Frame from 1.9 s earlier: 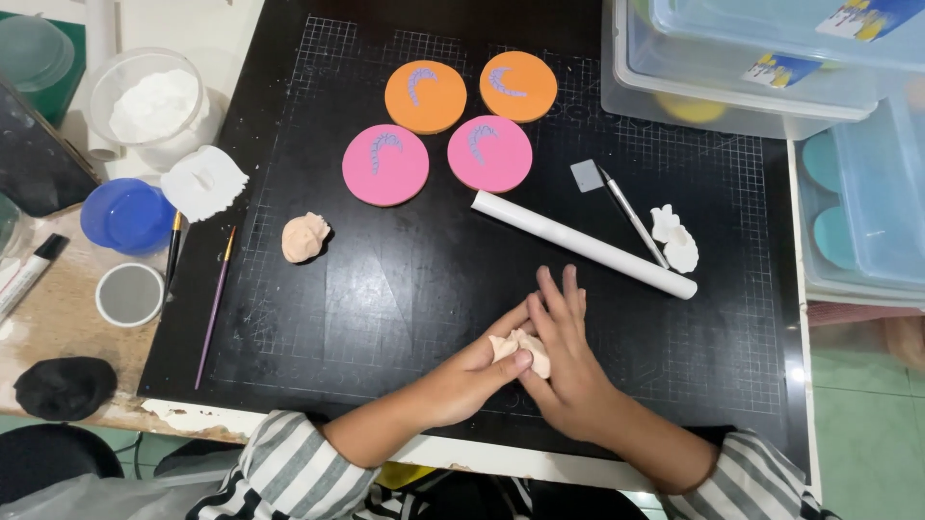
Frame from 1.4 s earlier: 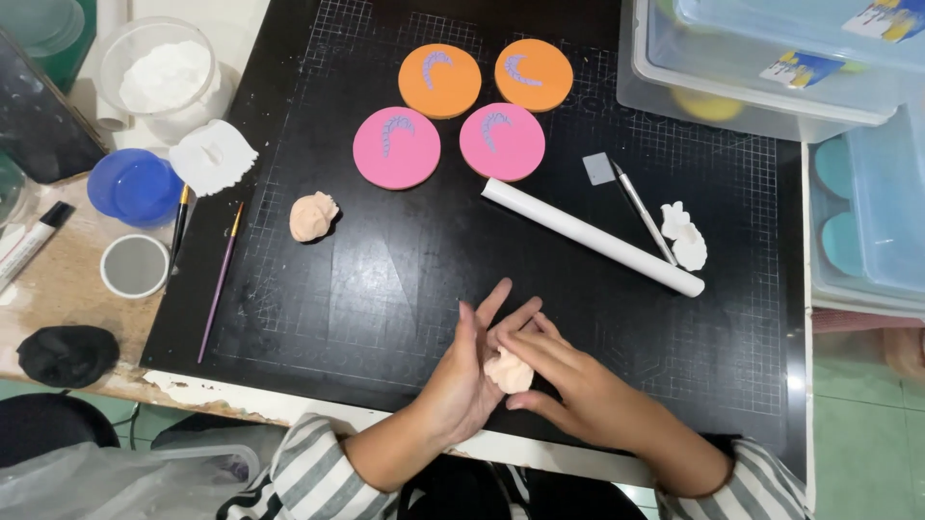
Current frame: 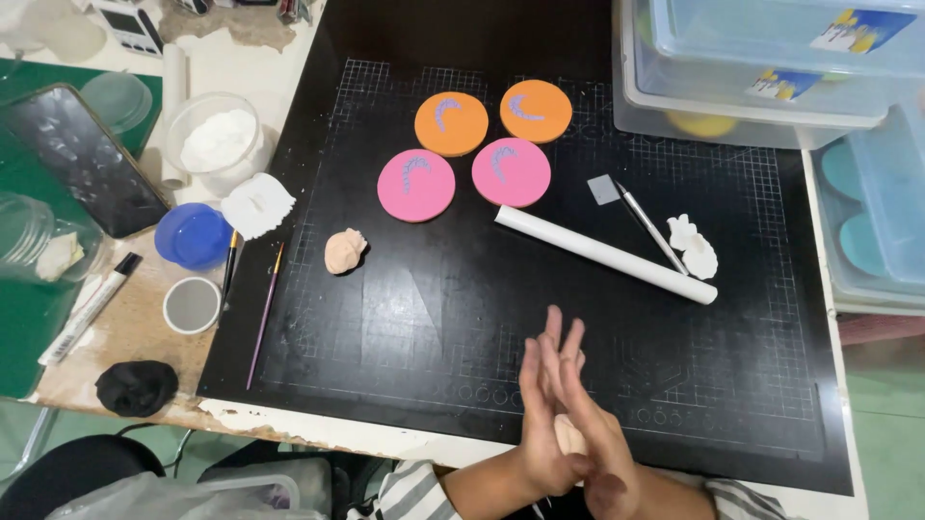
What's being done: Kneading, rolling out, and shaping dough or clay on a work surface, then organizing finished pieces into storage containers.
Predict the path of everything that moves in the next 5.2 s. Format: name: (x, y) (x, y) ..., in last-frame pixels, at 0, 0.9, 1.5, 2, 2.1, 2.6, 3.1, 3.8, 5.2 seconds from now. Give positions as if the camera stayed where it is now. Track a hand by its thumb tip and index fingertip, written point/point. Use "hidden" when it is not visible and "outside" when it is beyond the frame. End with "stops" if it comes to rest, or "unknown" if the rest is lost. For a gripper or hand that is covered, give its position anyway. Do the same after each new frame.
large piece of peach dough: (569, 436) (578, 457) (569, 446) (552, 446) (563, 442) (525, 430) (512, 313) (539, 303) (533, 293)
white rolling pin: (606, 254) (606, 254) (606, 254) (606, 254) (606, 254) (606, 254) (592, 252) (631, 206) (553, 301)
left hand: (576, 458)/(527, 334) (601, 481)/(556, 394) (554, 478)/(524, 361) (571, 490)/(546, 376) (545, 474)/(519, 362) (479, 414)/(457, 328) (538, 336)/(520, 265) (522, 316)/(527, 288) (498, 236)/(512, 192)
right hand: (590, 482)/(545, 369) (670, 453)/(642, 331) (614, 414)/(571, 310) (592, 421)/(555, 319) (608, 387)/(583, 295) (550, 397)/(526, 322) (622, 283)/(622, 245) (667, 267)/(666, 244) (608, 278)/(616, 285)

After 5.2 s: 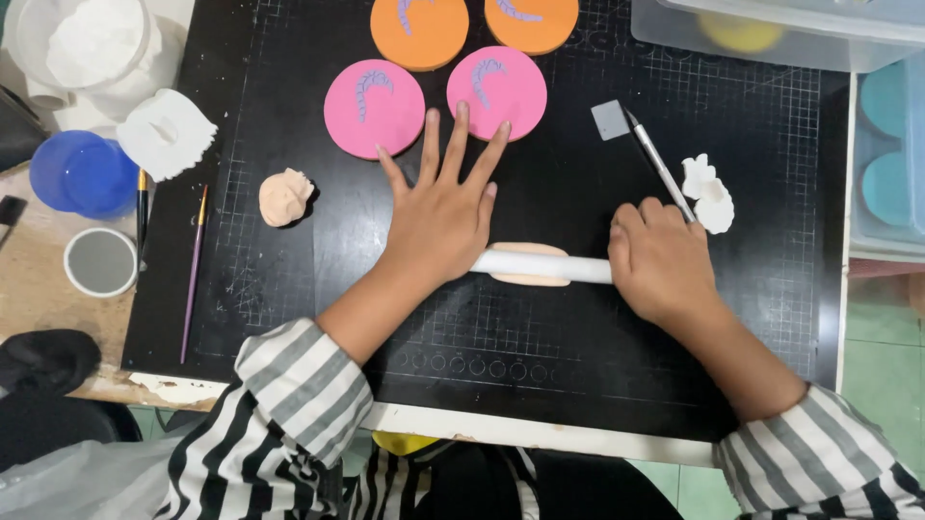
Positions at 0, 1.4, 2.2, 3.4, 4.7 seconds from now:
white rolling pin: (549, 266) (546, 279) (570, 205) (547, 217) (555, 236)
left hand: (486, 187)/(506, 129) (476, 254)/(469, 200) (487, 124)/(495, 59) (468, 133)/(461, 61) (496, 192)/(475, 129)
right hand: (614, 236)/(622, 242) (611, 268)/(616, 220) (615, 141)/(623, 94) (599, 162)/(614, 108) (600, 192)/(622, 143)

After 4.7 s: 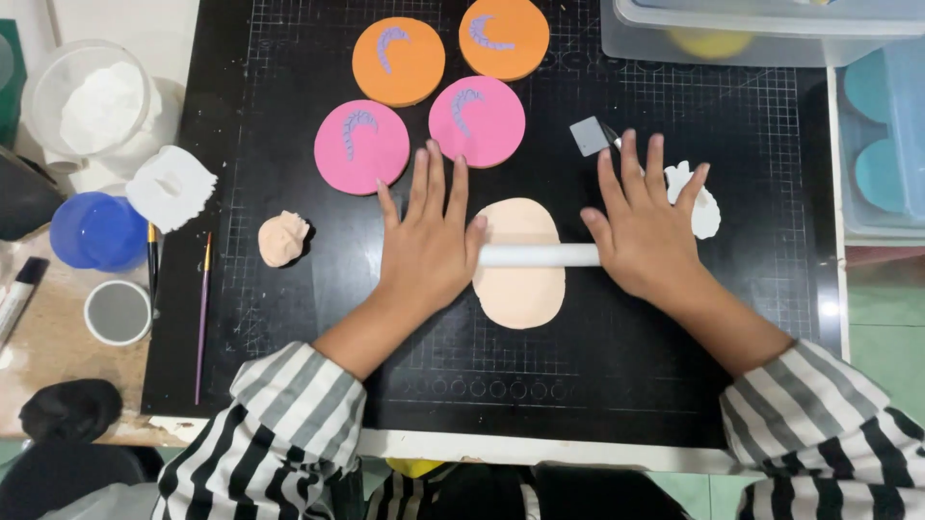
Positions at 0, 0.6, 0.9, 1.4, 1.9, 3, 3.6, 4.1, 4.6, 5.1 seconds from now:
white rolling pin: (542, 256) (543, 209) (530, 233) (526, 218) (521, 198) (521, 294) (531, 291) (532, 233) (547, 325) (520, 228)
left hand: (480, 218)/(454, 160) (479, 209)/(500, 167) (444, 255)/(468, 219) (463, 172)/(434, 110) (475, 196)/(496, 157) (472, 265)/(449, 217) (459, 313)/(466, 283) (474, 173)/(466, 122) (485, 341)/(478, 285) (437, 234)/(461, 207)
right hand: (582, 209)/(601, 159) (580, 207)/(578, 172) (586, 245)/(585, 218) (558, 162)/(572, 104) (556, 191)/(549, 154) (573, 302)/(574, 253) (617, 295)/(590, 274) (574, 170)/(571, 130) (615, 329)/(597, 291) (598, 239)/(576, 217)

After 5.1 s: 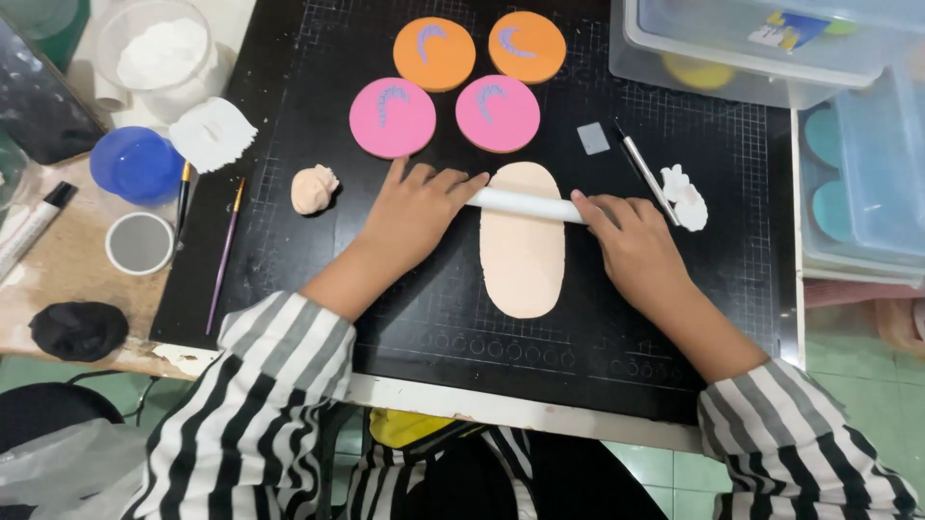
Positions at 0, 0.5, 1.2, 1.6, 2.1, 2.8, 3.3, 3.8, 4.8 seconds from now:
white rolling pin: (530, 205) (535, 214) (509, 322) (526, 373) (553, 268) (540, 217) (538, 206) (548, 168) (556, 133)
left hand: (456, 202)/(481, 180) (505, 140)/(499, 87) (455, 340)/(459, 297) (547, 251)/(567, 215) (512, 193)/(523, 153) (492, 181)/(468, 134) (475, 191)/(496, 156) (506, 130)/(494, 70) (502, 219)/(500, 176)
right hand: (596, 223)/(579, 201) (565, 164)/(592, 126) (587, 344)/(555, 323) (624, 345)/(600, 345) (626, 293)/(611, 263) (580, 167)/(605, 132) (589, 170)/(574, 156) (583, 122)/(611, 73) (617, 182)/(615, 146)

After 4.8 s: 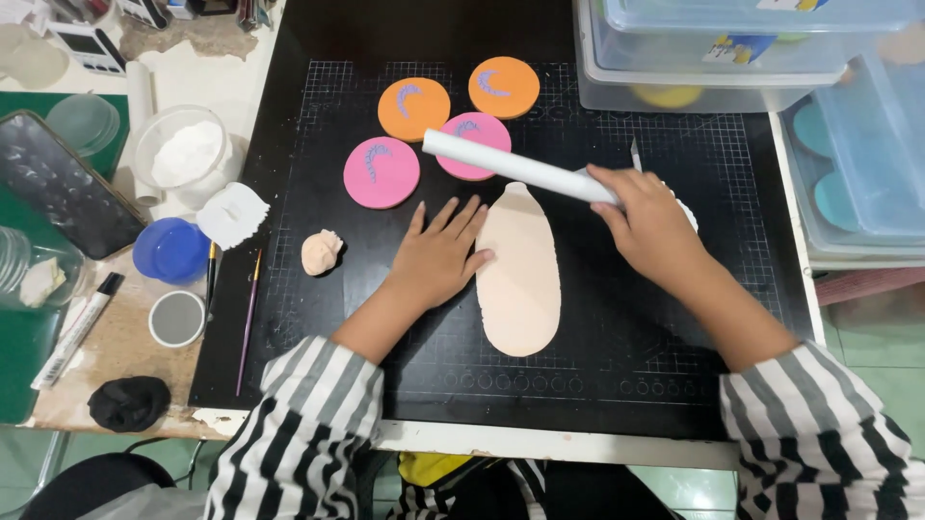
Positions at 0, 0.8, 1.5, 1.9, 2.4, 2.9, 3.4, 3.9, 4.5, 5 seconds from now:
white rolling pin: (532, 172) (520, 318) (517, 278) (526, 288) (524, 358) (511, 286) (520, 346) (718, 180) (662, 184) (662, 184)
left hand: (492, 257)/(487, 217) (471, 280)/(458, 242) (468, 287)/(465, 261) (481, 237)/(454, 208) (442, 380)/(471, 346) (460, 281)/(458, 260) (457, 365)/(460, 352) (421, 357)/(431, 347) (414, 349)/(426, 338) (409, 354)/(424, 341)
right hand: (595, 209)/(588, 176) (574, 292)/(585, 248) (598, 281)/(586, 256) (573, 241)/(580, 211) (629, 383)/(609, 355) (586, 286)/(581, 262) (603, 353)/(593, 338) (745, 238)/(759, 215) (668, 241)/(658, 217) (581, 203)/(582, 173)

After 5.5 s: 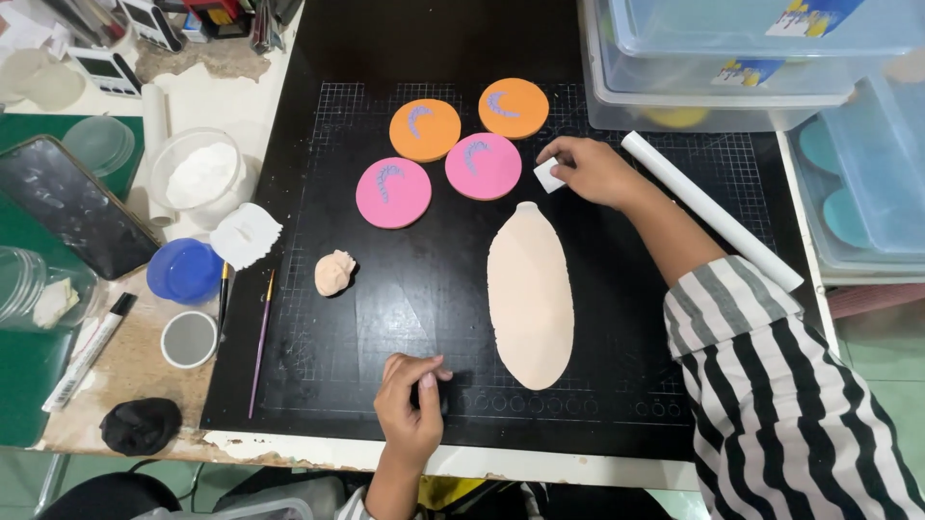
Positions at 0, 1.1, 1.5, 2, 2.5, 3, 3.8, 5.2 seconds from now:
large piece of peach dough: (530, 298) (530, 298) (530, 298) (530, 305) (533, 359) (559, 331) (545, 317) (537, 317)
small gray square scraper: (549, 175) (528, 202) (530, 206) (532, 218) (560, 316) (674, 243) (652, 302) (617, 238)
left hand: (428, 374)/(446, 363) (426, 371)/(445, 364) (426, 370)/(445, 363) (427, 372)/(445, 363) (467, 377)/(478, 331) (439, 354)/(507, 327) (471, 310)/(462, 276) (474, 389)/(451, 341)
right hand: (555, 170)/(539, 166) (530, 196)/(520, 190) (528, 200)/(526, 213) (526, 231)/(526, 222) (554, 335)/(546, 325) (644, 265)/(634, 246) (649, 305)/(638, 285) (612, 371)/(646, 310)

